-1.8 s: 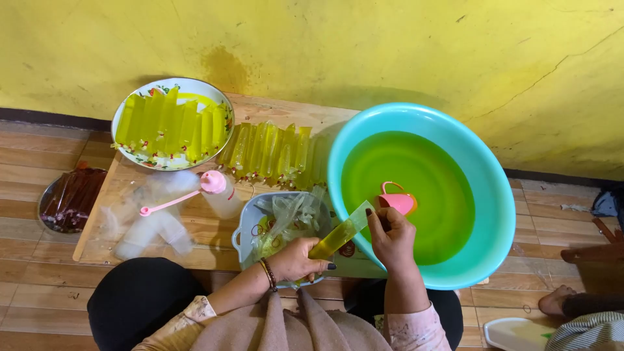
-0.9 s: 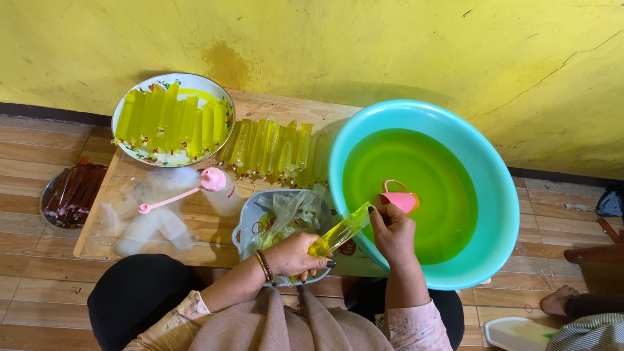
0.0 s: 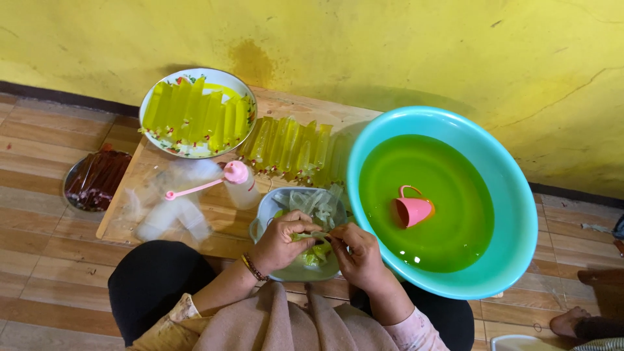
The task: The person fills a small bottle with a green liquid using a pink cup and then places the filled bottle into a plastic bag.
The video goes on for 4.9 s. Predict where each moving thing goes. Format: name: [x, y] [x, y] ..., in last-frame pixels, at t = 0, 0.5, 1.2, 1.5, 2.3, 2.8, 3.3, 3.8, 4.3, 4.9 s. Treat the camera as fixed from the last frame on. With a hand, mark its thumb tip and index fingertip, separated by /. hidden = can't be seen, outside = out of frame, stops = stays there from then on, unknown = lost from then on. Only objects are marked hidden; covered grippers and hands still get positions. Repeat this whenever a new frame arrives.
plastic tube bag of green liquid: [308, 241] [296, 240] [295, 244] [297, 242] [308, 260] [316, 261] [312, 270] [302, 259] [314, 263] [315, 261]
left hand: [316, 239]/[323, 229] [304, 241]/[303, 226] [307, 242]/[315, 237] [312, 251]/[318, 236] [326, 254]/[330, 257] [334, 254]/[341, 252] [328, 260]/[333, 260] [321, 244]/[333, 243] [338, 255]/[344, 253] [333, 251]/[351, 247]
right hand: [330, 237]/[328, 238] [304, 249]/[308, 234] [306, 250]/[307, 234] [318, 243]/[308, 237] [333, 252]/[325, 254] [338, 243]/[334, 240] [339, 254]/[330, 255] [333, 243]/[327, 242] [347, 247]/[338, 248] [351, 248]/[340, 245]

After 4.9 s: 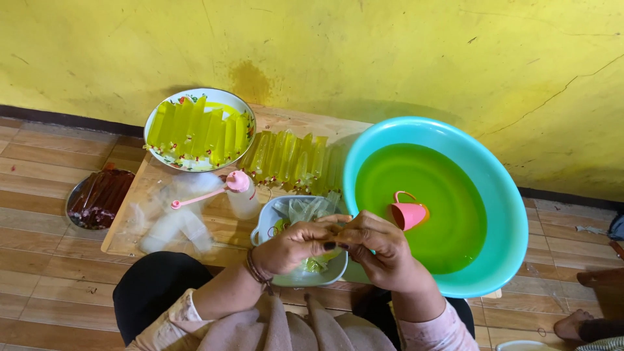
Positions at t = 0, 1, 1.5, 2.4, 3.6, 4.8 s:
plastic tube bag of green liquid: [313, 260] [318, 253] [312, 233] [307, 229] [304, 226] [302, 234]
left hand: [330, 251]/[346, 247] [336, 258]/[340, 256] [311, 217]/[312, 221] [293, 199]/[289, 201] [267, 211]/[267, 211] [269, 218]/[269, 215]
right hand: [346, 246]/[335, 242] [346, 245]/[334, 234] [309, 247]/[318, 229] [325, 257]/[317, 228] [326, 253]/[334, 221] [317, 260]/[326, 229]

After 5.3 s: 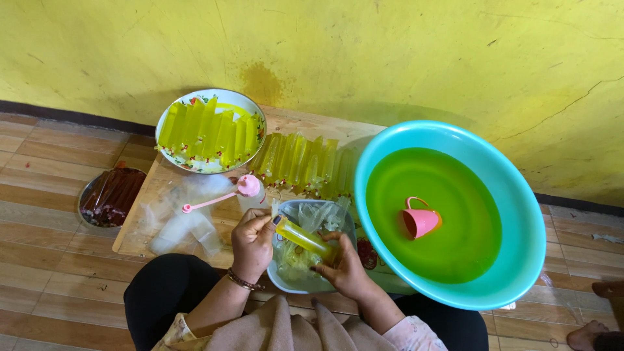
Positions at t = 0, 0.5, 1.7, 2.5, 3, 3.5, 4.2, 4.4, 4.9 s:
plastic tube bag of green liquid: [304, 240] [299, 260] [299, 265] [298, 265] [303, 267] stops
red rubber band: hidden hidden [324, 245] [315, 249] [311, 254] [313, 254] [317, 249] [312, 254] [317, 248]
left hand: [277, 222]/[278, 218] [292, 241]/[297, 240] [299, 257]/[300, 250] [296, 262]/[305, 257] [302, 265]/[308, 260] [301, 263]/[305, 260] [303, 263]/[307, 260] [304, 263]/[306, 262] [300, 260]/[306, 256]
right hand: [315, 270]/[323, 240] [317, 262]/[316, 242] [334, 251]/[324, 242] [321, 249]/[317, 245] [315, 259]/[320, 254] [320, 258]/[320, 253] [326, 257]/[326, 250] [317, 263]/[316, 257] [327, 258]/[318, 241]

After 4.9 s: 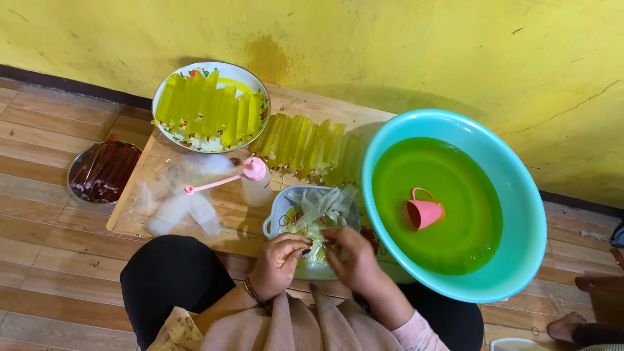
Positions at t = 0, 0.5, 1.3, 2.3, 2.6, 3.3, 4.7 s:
red rubber band: [320, 240] [325, 239] [332, 237] [319, 245] [315, 248] hidden hidden
right hand: [329, 250]/[322, 233] [314, 251]/[312, 240] [346, 236]/[345, 229] [318, 255]/[318, 250] [320, 253]/[322, 253] [318, 254]/[321, 251] [319, 252]/[314, 243]

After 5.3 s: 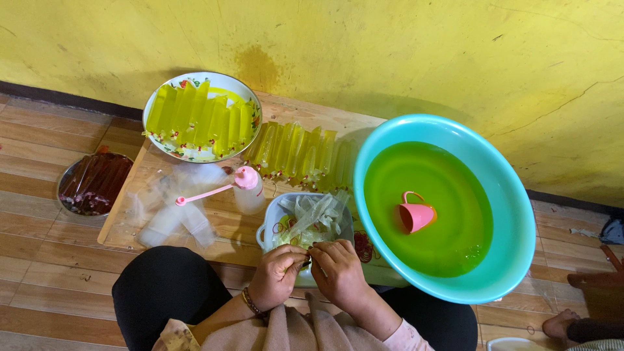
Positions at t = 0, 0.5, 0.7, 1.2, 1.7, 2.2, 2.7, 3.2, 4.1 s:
left hand: [304, 264]/[306, 261] [301, 265]/[305, 264] [302, 266]/[306, 263] [303, 264]/[305, 261] [300, 261]/[305, 258] [294, 255]/[298, 252] [300, 257]/[304, 255] [299, 257]/[303, 254] [305, 258]/[309, 257]
right hand: [312, 261]/[310, 250] [312, 259]/[311, 255] [325, 256]/[320, 248] [314, 259]/[311, 251] [317, 258]/[314, 251] [328, 250]/[326, 248] [314, 258]/[312, 255] [316, 259]/[309, 246] [314, 256]/[313, 247]

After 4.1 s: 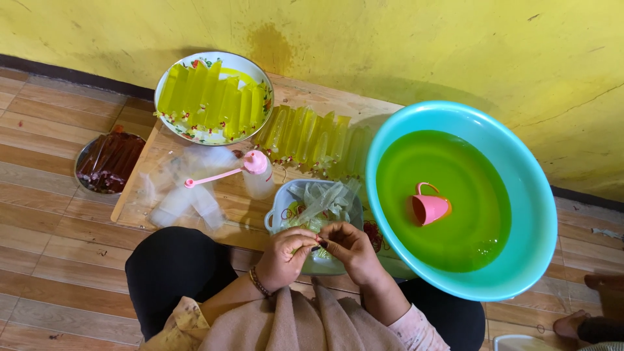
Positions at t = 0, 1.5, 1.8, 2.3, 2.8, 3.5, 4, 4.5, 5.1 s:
plastic tube bag of green liquid: [313, 250] [308, 241] [301, 233] [305, 238] [300, 238] [306, 243] [301, 240] stops
left hand: [314, 246]/[318, 245] [312, 227]/[313, 234] [311, 228]/[313, 228] [313, 228]/[316, 230] [316, 236]/[318, 236] [315, 234]/[317, 236] [312, 232]/[313, 232] stops
right hand: [324, 244]/[323, 235] [320, 233]/[310, 230] [319, 232]/[313, 230] [318, 229]/[316, 230] [326, 238]/[321, 240] [325, 236]/[324, 235] [324, 231]/[319, 233] [322, 234]/[325, 233] [355, 218]/[353, 214]

